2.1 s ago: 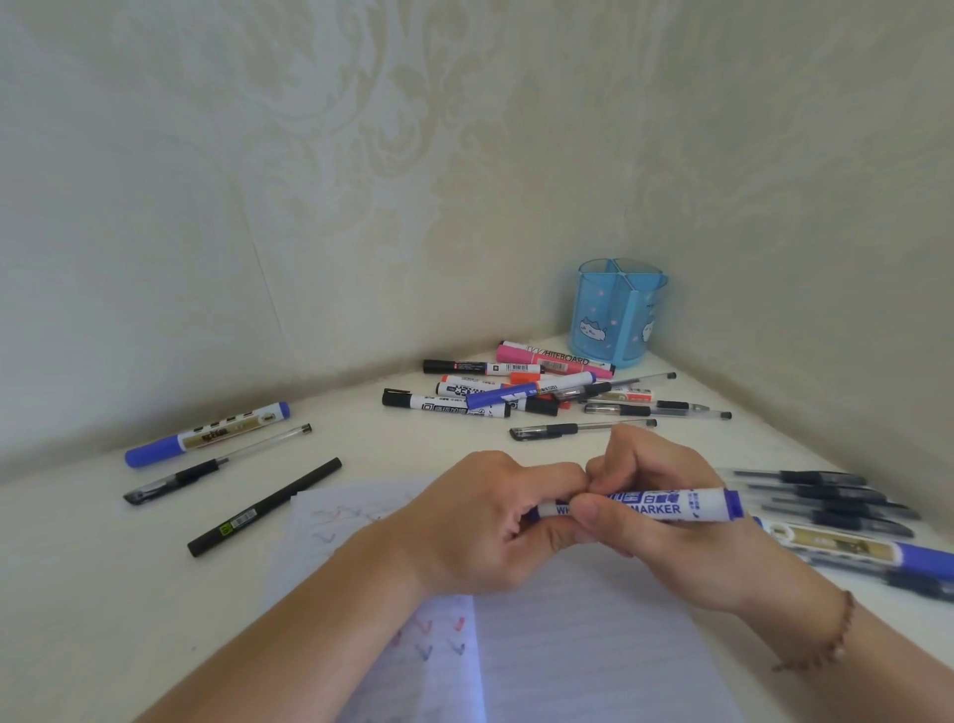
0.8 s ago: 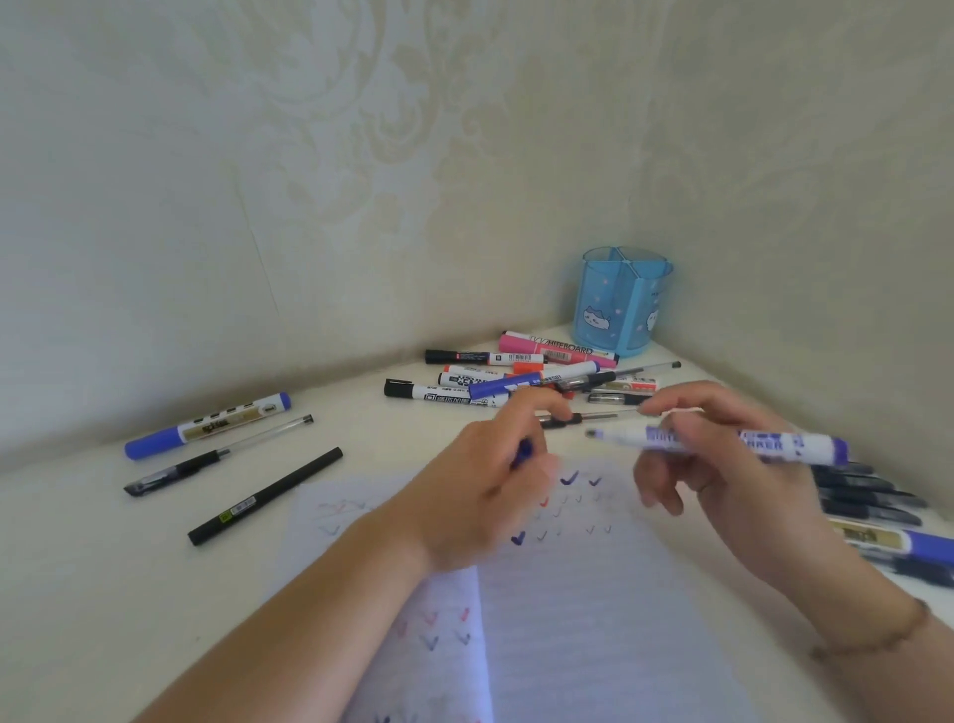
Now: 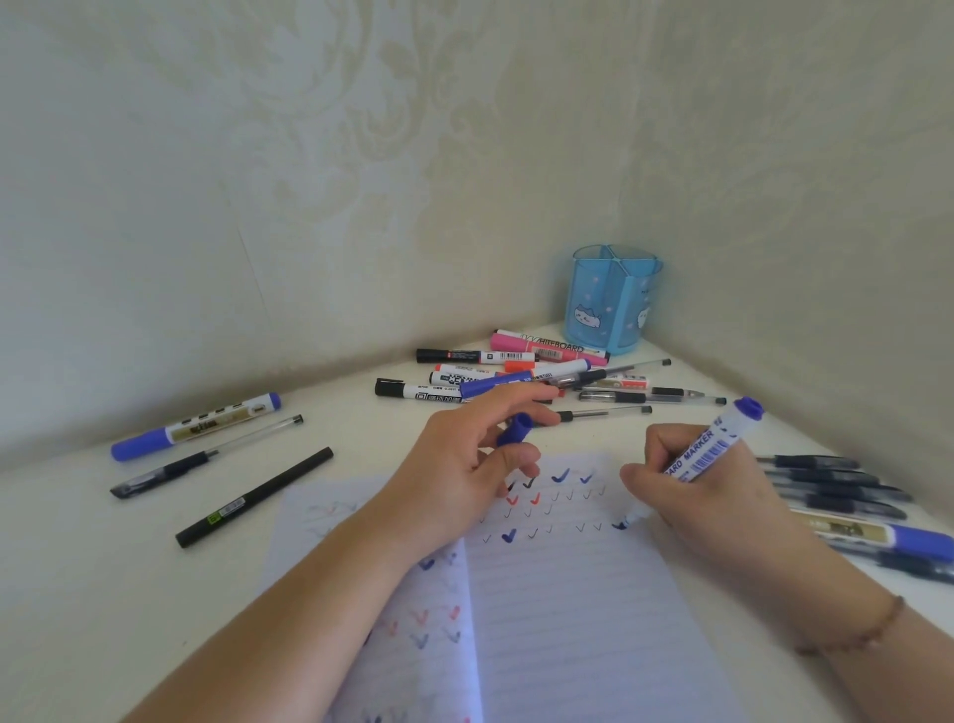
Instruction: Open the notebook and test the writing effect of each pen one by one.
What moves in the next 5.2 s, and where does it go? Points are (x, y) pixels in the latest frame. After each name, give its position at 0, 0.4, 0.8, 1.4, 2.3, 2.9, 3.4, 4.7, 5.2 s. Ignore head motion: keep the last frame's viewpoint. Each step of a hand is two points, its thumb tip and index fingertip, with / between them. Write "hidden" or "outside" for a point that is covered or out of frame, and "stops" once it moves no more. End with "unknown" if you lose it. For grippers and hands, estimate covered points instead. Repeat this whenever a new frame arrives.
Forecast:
white whiteboard marker with blue cap: (698, 459) (690, 451) (671, 449) (647, 471) (616, 442) (747, 390) (732, 453) stops
clear gel pen with black cap: (581, 414) (581, 414) (581, 414) (581, 414) (581, 414) (581, 414) (581, 414) (610, 453) (587, 487)
left hand: (531, 440)/(562, 385) (553, 462)/(540, 433) (553, 466)/(559, 441) (547, 473)/(564, 461) (539, 430)/(524, 458) (546, 444)/(539, 390) (517, 427)/(524, 433) (548, 453)/(547, 464) (483, 394)/(494, 358)
right hand: (629, 471)/(675, 496) (624, 468)/(627, 450) (626, 447)/(630, 442) (597, 477)/(585, 465) (622, 444)/(597, 449) (764, 390)/(744, 385) (800, 418)/(737, 413) (534, 444)/(564, 453) (502, 485)/(550, 512)

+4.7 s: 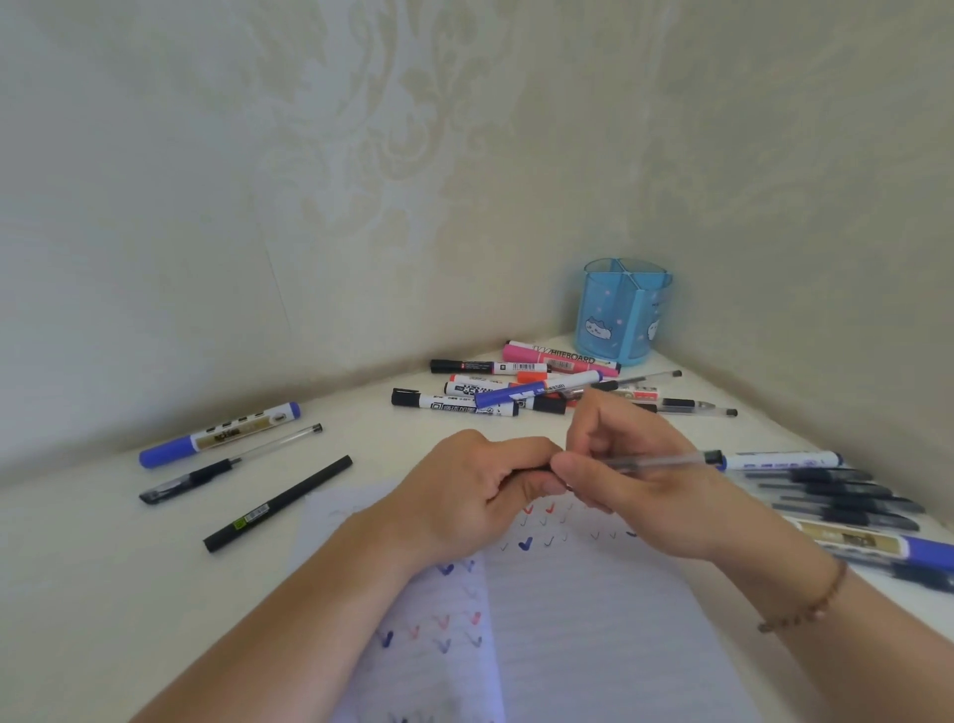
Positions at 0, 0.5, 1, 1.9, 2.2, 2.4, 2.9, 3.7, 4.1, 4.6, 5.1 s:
clear gel pen with black cap: (626, 464) (603, 497) (594, 506) (637, 443) (618, 444) (613, 451) (676, 366) hidden hidden (762, 452) (762, 452)
clear gel pen with black cap: (626, 382) (626, 382) (626, 382) (626, 382) (626, 382) (626, 382) (626, 382) (621, 384) (593, 378) (607, 446) (633, 465)
left hand: (565, 463)/(564, 473) (501, 405)/(512, 370) (520, 418)/(528, 387) (525, 440)/(540, 426) (529, 446)/(547, 433) (527, 450)/(546, 437) (510, 436)/(508, 398) (491, 428)/(495, 407) (518, 432)/(516, 386) (544, 443)/(532, 471) (503, 408)/(526, 410)
right hand: (552, 454)/(582, 463) (520, 493)/(568, 520) (526, 512)/(579, 533) (604, 437)/(589, 433) (577, 436)/(563, 434) (572, 442)/(558, 441) (678, 389)/(670, 377) (642, 381)/(628, 364) (618, 374)/(621, 370) (540, 440)/(558, 453) (553, 453)/(559, 463)

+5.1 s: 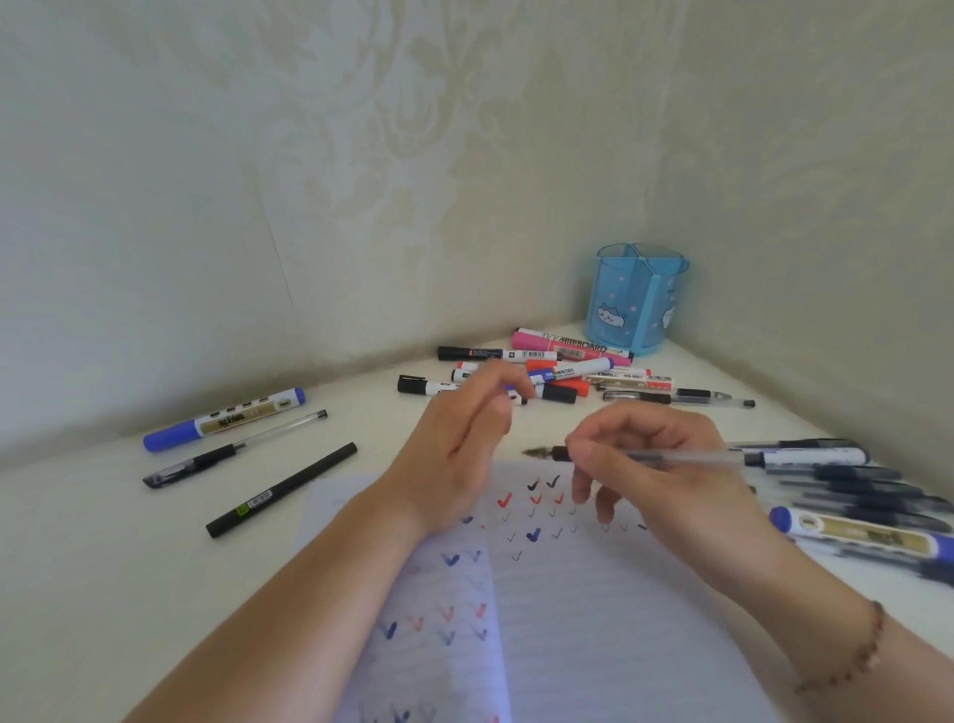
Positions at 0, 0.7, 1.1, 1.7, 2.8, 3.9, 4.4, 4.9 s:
clear gel pen with black cap: (648, 456) (628, 489) (625, 484) (658, 426) (757, 423) (735, 430) stops
clear gel pen with black cap: (665, 397) (665, 397) (665, 397) (665, 397) (665, 397) (675, 383) (612, 374) (626, 437)
slim blue and white marker: (558, 371) (558, 371) (558, 371) (558, 371) (561, 370) (579, 413) (575, 422) (575, 422)
left hand: (513, 394)/(537, 398) (526, 406)/(535, 395) (527, 409)/(536, 402) (538, 416)/(566, 407) (560, 421)/(558, 382) (545, 426)/(560, 408) (563, 428)/(564, 376) (562, 437)/(571, 460)
right hand: (565, 442)/(571, 452) (554, 501)/(605, 522) (558, 486)/(606, 509) (593, 421)/(591, 417) (768, 422)/(731, 421) (758, 373)/(728, 374) (697, 376)/(667, 380) (562, 428)/(565, 444)

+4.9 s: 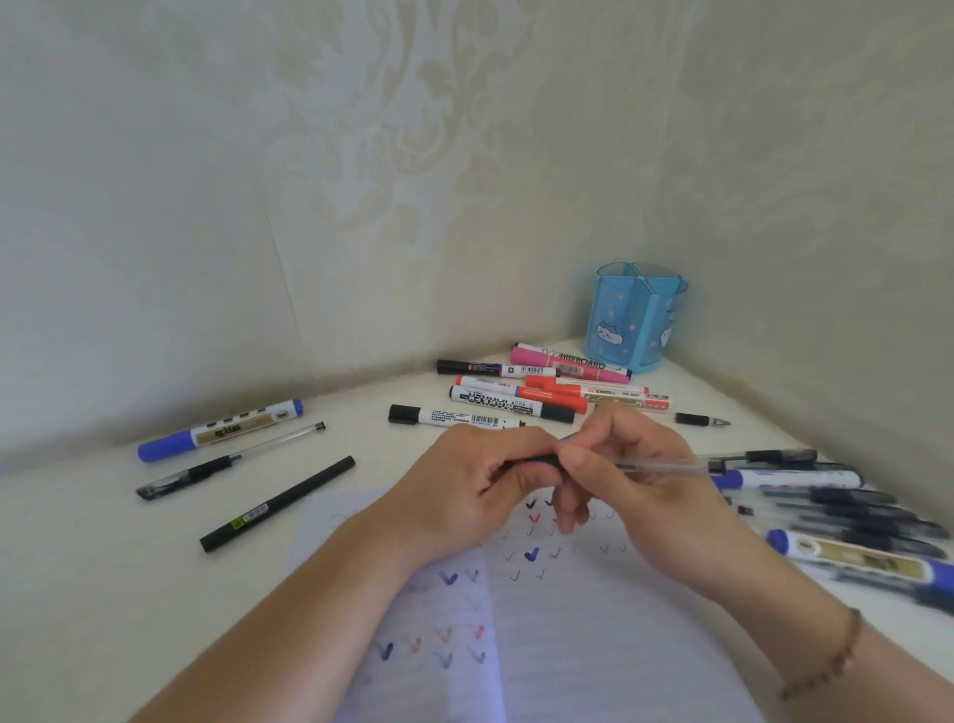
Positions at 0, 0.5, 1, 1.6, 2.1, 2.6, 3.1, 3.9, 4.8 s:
clear gel pen with black cap: (634, 465) (666, 503) (654, 510) (680, 473) (660, 447) (666, 442) (761, 422) hidden hidden
slim blue and white marker: (575, 441) (575, 441) (575, 441) (575, 441) (575, 441) (575, 441) (575, 441) (586, 398) (623, 454)
left hand: (562, 456)/(571, 479) (518, 413)/(541, 389) (544, 445)/(564, 407) (542, 446)/(560, 427) (552, 454)/(573, 429) (560, 454)/(574, 432) (546, 462)/(525, 430) (521, 420)/(520, 423) (569, 459)/(575, 452)
right hand: (564, 448)/(566, 464) (562, 502)/(614, 536) (566, 526)/(618, 545) (629, 461)/(621, 455) (608, 448)/(600, 440) (606, 446)/(594, 431) (765, 434)/(741, 424) (683, 428)/(687, 413) (594, 438)/(624, 462)

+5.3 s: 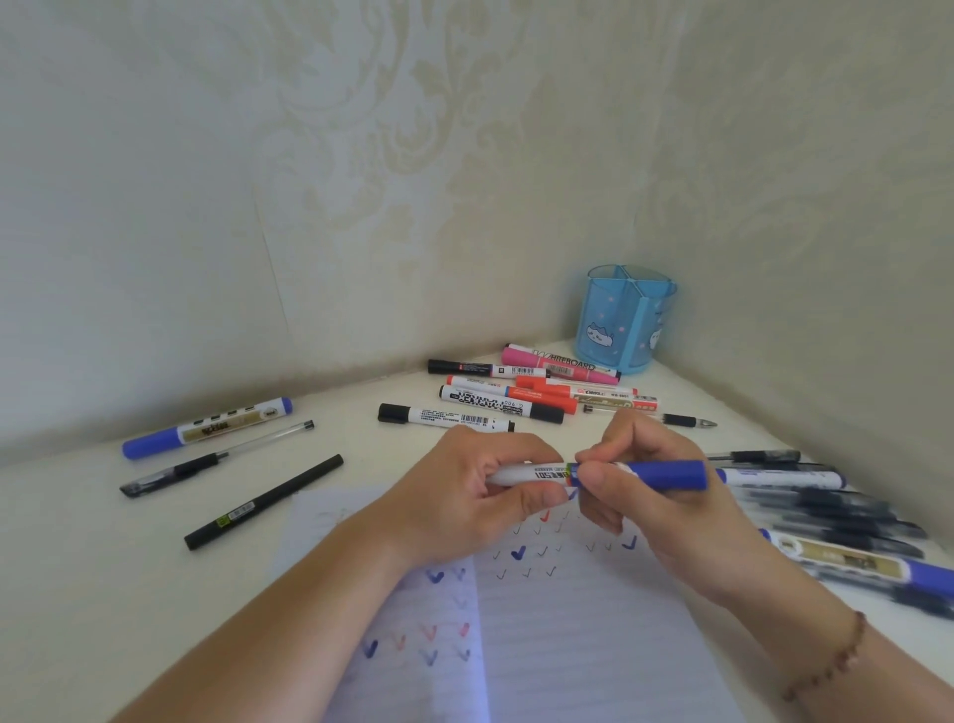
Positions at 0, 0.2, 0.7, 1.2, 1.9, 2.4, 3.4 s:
slim blue and white marker: (596, 474) (576, 452) (600, 414) (638, 480) (670, 467) (653, 499) (668, 464)
left hand: (572, 482)/(572, 487) (565, 464)/(569, 416) (544, 401)/(491, 322) (582, 475)/(578, 482) (503, 431)/(545, 423) (537, 449)/(563, 408) (557, 476)/(568, 453)
right hand: (587, 470)/(594, 478) (611, 432)/(607, 447) (595, 442)/(600, 444) (565, 459)/(584, 474) (606, 457)/(605, 464) (580, 494)/(627, 531) (597, 460)/(613, 449)

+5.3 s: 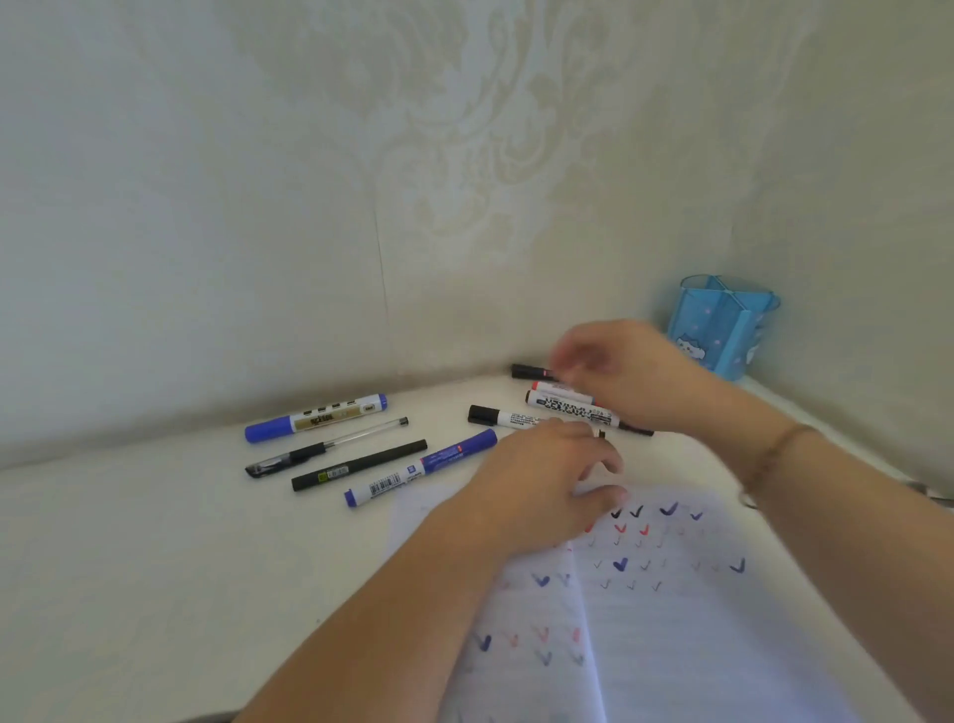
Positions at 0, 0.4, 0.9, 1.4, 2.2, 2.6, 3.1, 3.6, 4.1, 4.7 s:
white marker with black cap: (522, 420) (522, 420) (607, 410) (730, 495) (822, 519) (819, 516) (834, 493) (773, 483) outside outside
left hand: (634, 487)/(624, 464) (578, 443)/(568, 429) (575, 429)/(560, 397) (660, 503)/(632, 505) (617, 449)/(649, 420) (642, 484)/(643, 446) (644, 486)/(649, 462) (640, 477)/(658, 453) (666, 463)/(668, 399) (644, 477)/(653, 465)
right hand: (568, 374)/(551, 372) (704, 429)/(697, 426) (629, 406)/(630, 409) (652, 477)/(674, 489) (710, 514)/(787, 544) (722, 522)/(782, 541) (764, 473)/(742, 463) (719, 477)/(702, 467) (856, 388)/(859, 344) (947, 563)/(922, 529)

